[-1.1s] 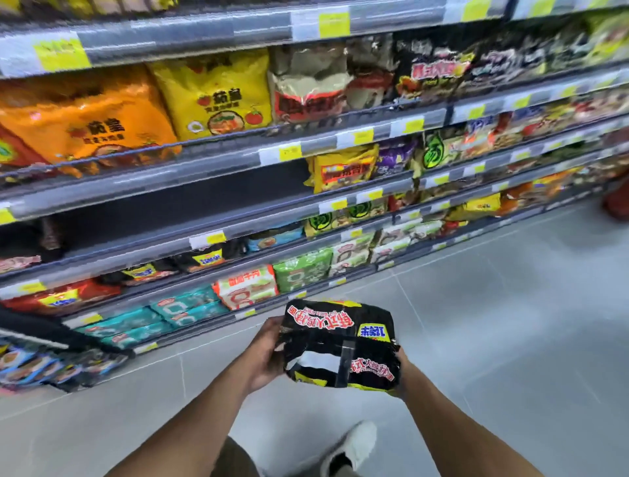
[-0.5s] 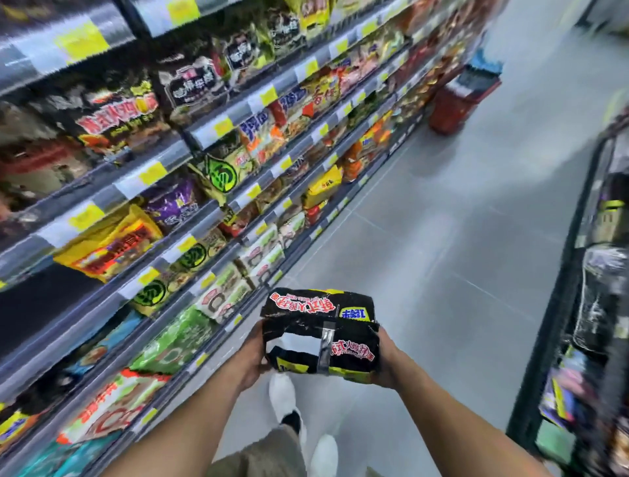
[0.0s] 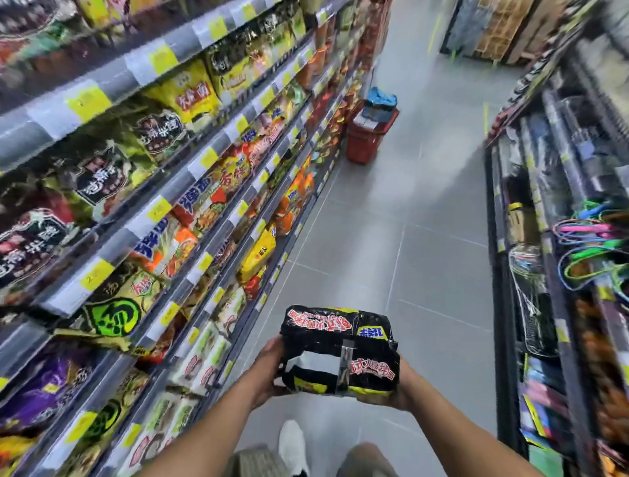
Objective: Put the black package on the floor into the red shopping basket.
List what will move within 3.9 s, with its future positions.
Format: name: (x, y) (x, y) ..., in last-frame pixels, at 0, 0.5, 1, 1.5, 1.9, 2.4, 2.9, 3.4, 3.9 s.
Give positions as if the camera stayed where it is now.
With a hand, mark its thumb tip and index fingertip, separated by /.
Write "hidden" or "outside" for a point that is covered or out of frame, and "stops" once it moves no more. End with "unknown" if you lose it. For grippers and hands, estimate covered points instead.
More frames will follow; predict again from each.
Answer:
black instant noodle multipack: (340, 351) (377, 270) (399, 208) (383, 163) (382, 142) (398, 105) (390, 91) (387, 91) (381, 98)
left hand: (292, 336)/(298, 343) (347, 246)/(347, 256) (371, 192)/(372, 203) (360, 144)/(359, 161) (360, 127)/(363, 140) (380, 94)/(381, 106) (370, 83)/(375, 92) (370, 84)/(373, 90) (366, 88)/(367, 101)
right hand: (370, 348)/(358, 363) (405, 266)/(393, 277) (422, 206)/(411, 215) (401, 162)/(393, 172) (399, 140)/(392, 150) (412, 109)/(407, 113) (404, 90)/(400, 96) (399, 90)/(394, 97) (393, 98)/(389, 100)

